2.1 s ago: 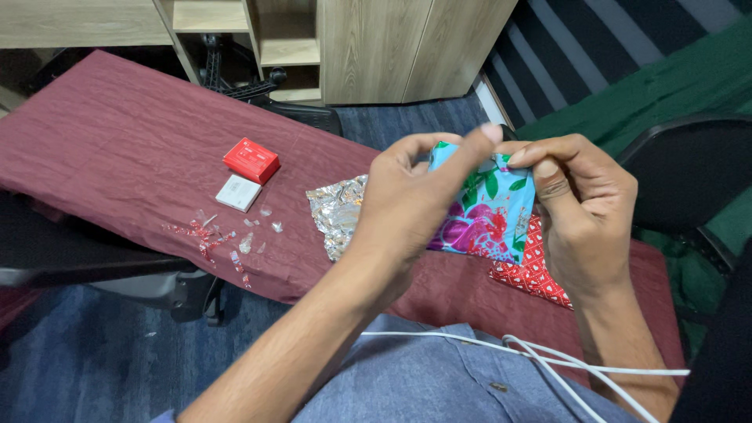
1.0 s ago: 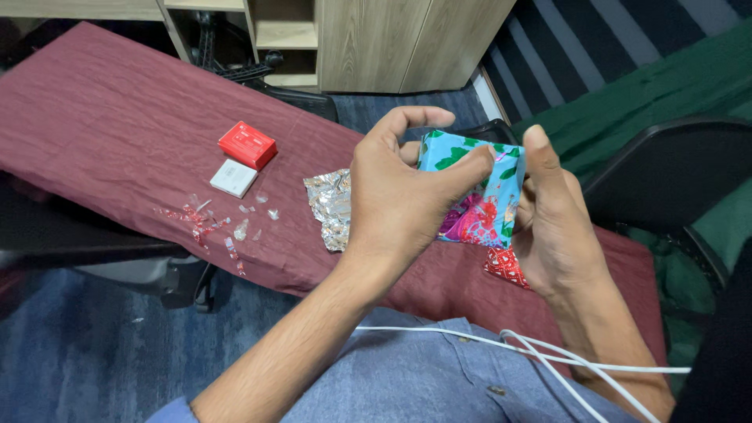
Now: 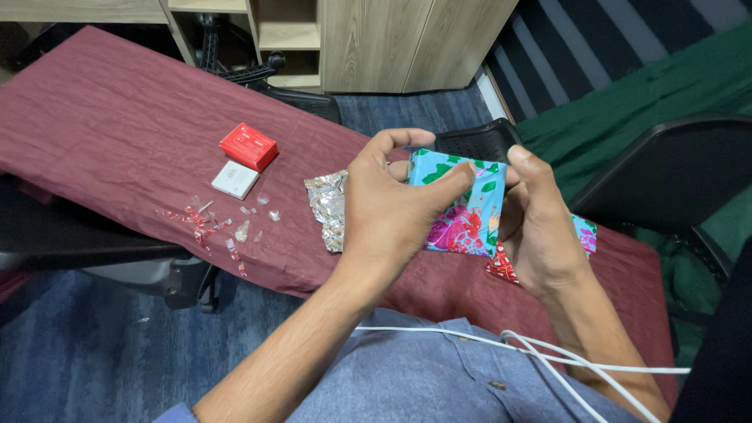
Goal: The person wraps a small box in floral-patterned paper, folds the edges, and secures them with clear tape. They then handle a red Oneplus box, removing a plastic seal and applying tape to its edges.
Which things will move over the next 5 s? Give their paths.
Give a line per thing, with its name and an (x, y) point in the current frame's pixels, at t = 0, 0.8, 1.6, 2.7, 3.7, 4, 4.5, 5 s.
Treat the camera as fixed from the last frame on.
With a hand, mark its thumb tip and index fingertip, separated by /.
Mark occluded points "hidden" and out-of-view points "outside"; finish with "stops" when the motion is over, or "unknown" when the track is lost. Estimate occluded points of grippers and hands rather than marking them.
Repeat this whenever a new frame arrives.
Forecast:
small box wrapped in blue floral paper: (458, 202) (438, 217) (444, 223) (455, 217) (449, 215) (453, 213) (449, 194) (489, 166)
small piece of clear tape: (242, 230) (242, 230) (242, 230) (242, 230) (240, 206) (239, 198) (312, 168) (491, 95)
left hand: (470, 167)/(432, 139) (409, 197)/(390, 199) (234, 251)/(234, 255) (232, 233)/(230, 244) (231, 220)/(231, 225) (233, 208)/(233, 211) (256, 148)/(260, 148) (484, 105)/(471, 112)
right hand: (521, 159)/(476, 186) (462, 186)/(447, 196) (466, 194)/(452, 206) (476, 189)/(463, 201) (467, 185)/(457, 199) (473, 184)/(461, 198) (481, 165)/(462, 172) (512, 137)/(497, 137)

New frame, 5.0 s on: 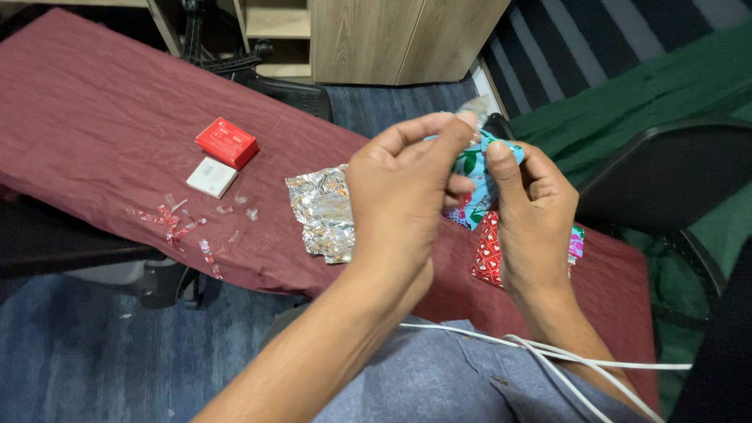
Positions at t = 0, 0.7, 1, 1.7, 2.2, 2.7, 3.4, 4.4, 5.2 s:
small box wrapped in blue floral paper: (476, 179) (492, 166) (489, 169) (493, 173) (476, 184) (466, 188) (481, 188) (475, 198) (483, 193)
small piece of clear tape: (474, 112) (520, 129) (511, 130) (522, 125) (506, 128) (489, 128) (510, 129) hidden hidden
left hand: (470, 117)/(457, 122) (494, 125)/(475, 136) (488, 125)/(469, 138) (496, 139)/(450, 159) (480, 159)/(420, 168) (485, 145)/(450, 99) (509, 181)/(465, 92) (499, 150)/(461, 103) (488, 139)/(445, 108)
right hand: (500, 149)/(485, 147) (513, 148)/(501, 141) (508, 153)/(501, 147) (520, 158)/(513, 148) (521, 155)/(495, 150) (515, 147)/(477, 151) (537, 153)/(499, 167) (513, 174)/(501, 155) (502, 193)/(507, 159)

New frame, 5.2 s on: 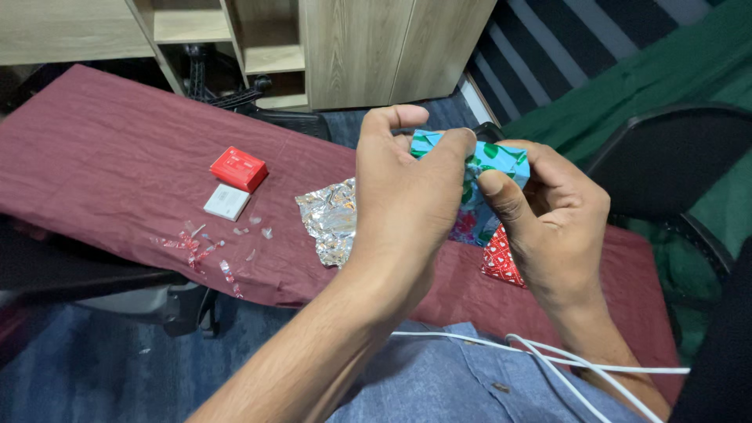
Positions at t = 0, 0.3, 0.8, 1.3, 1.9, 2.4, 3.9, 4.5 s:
small box wrapped in blue floral paper: (470, 182) (471, 176) (466, 185) (442, 171) (460, 170) (496, 173) (564, 274) (562, 270)
left hand: (467, 133)/(427, 111) (428, 77)/(447, 100) (476, 140)/(470, 130) (428, 120)/(421, 119) (484, 146)/(450, 113) (468, 186)/(466, 120) (381, 248)/(362, 237) (374, 252)/(367, 245)
right hand: (485, 180)/(489, 150) (497, 171)/(495, 146) (516, 153)/(481, 157) (483, 173)/(456, 170) (507, 173)/(481, 170) (529, 178)/(468, 198) (554, 280)/(574, 286) (550, 277)/(569, 280)

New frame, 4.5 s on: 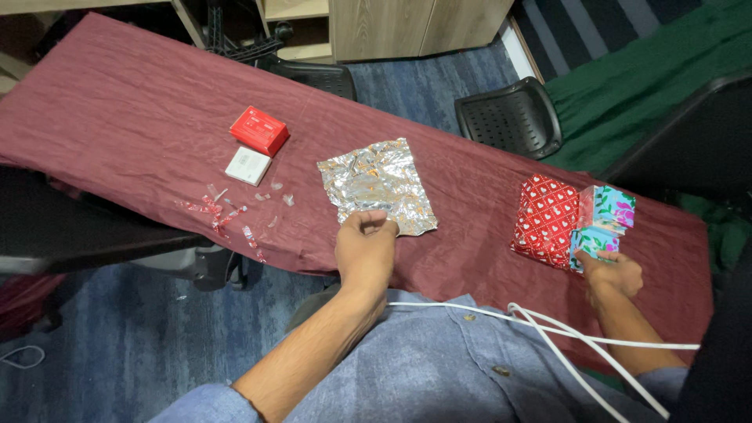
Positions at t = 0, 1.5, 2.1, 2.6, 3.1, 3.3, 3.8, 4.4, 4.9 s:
red OnePlus box: (259, 130) (259, 130) (259, 130) (274, 107) (372, 52) (380, 37) (350, 31) (348, 39) (351, 52)
left hand: (392, 224)/(385, 216) (349, 227)/(347, 223) (284, 170)/(242, 148) (288, 150)/(249, 121) (421, 139)/(363, 75) (408, 94)/(382, 56) (336, 49)/(386, 43) (334, 66)/(419, 72) (343, 77)/(424, 104)
right hand: (578, 255)/(599, 258) (460, 261)/(457, 256) (446, 217)/(443, 214) (436, 208)/(429, 204) (408, 152)/(440, 74) (416, 135)/(451, 65) (395, 100)/(434, 35) (399, 65)/(433, 14) (450, 12)/(428, 23)

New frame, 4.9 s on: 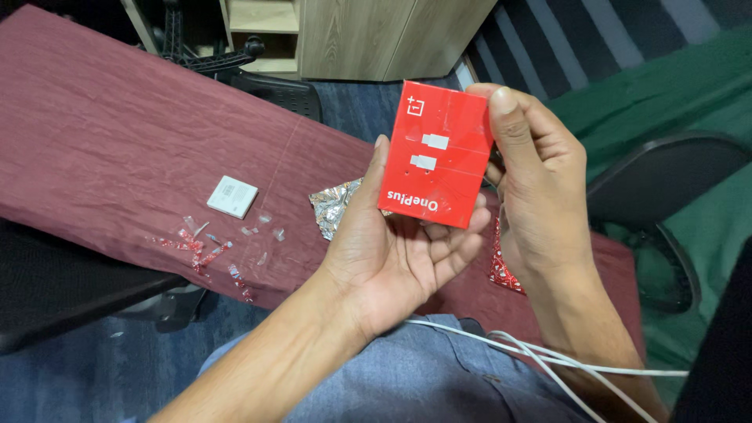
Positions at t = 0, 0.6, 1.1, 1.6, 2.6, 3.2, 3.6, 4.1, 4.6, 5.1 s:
red OnePlus box: (436, 153) (413, 167) (426, 180) (455, 172) (434, 199) (412, 204) (397, 202) (337, 156) (373, 198) (380, 201)
strip of clear sealing tape: hidden hidden hidden hidden (474, 168) (448, 185) (432, 196) (474, 208) (468, 236) (464, 258)
left hand: (373, 139)/(458, 175) (368, 146)/(406, 176) (381, 149)/(408, 184) (402, 139)/(423, 175) (380, 160)/(418, 192) (359, 173)/(403, 204) (348, 186)/(392, 214) (286, 151)/(333, 163) (330, 186)/(367, 208) (334, 187)/(374, 211)
right hand: (511, 98)/(473, 97) (457, 142)/(439, 129) (461, 158)/(449, 148) (500, 142)/(477, 141) (482, 152)/(478, 162) (462, 186)/(466, 194) (459, 195)/(454, 198) (485, 218)/(472, 217) (473, 292)/(466, 292) (491, 283)/(476, 285)

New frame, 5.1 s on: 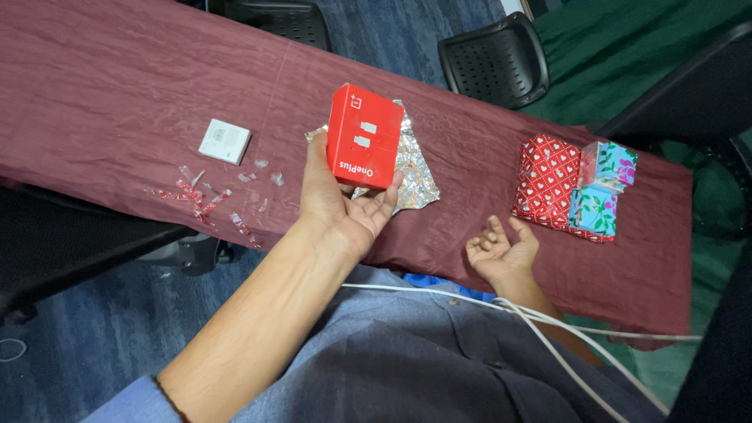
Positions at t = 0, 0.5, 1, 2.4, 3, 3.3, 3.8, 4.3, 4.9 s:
red OnePlus box: (364, 136) (358, 136) (356, 140) (354, 142) (405, 129) (436, 115) (469, 98) (479, 88) (469, 92)
strip of clear sealing tape: (482, 195) (479, 214) (477, 238) hidden hidden (483, 249) stops
left hand: (321, 125)/(371, 149) (314, 125)/(366, 150) (312, 128)/(362, 153) (313, 131)/(361, 157) (361, 112)/(409, 141) (394, 102)/(456, 122) (385, 70)/(470, 110) (424, 33)/(486, 45) (429, 26)/(472, 21)
right hand: (512, 220)/(496, 223) (512, 214)/(489, 210) (496, 228)/(492, 237) (484, 242)/(487, 251) (505, 190)/(502, 189) (511, 78)/(484, 76) (536, 44)/(503, 45) (569, 6)/(494, 30) (530, 58)/(536, 22)

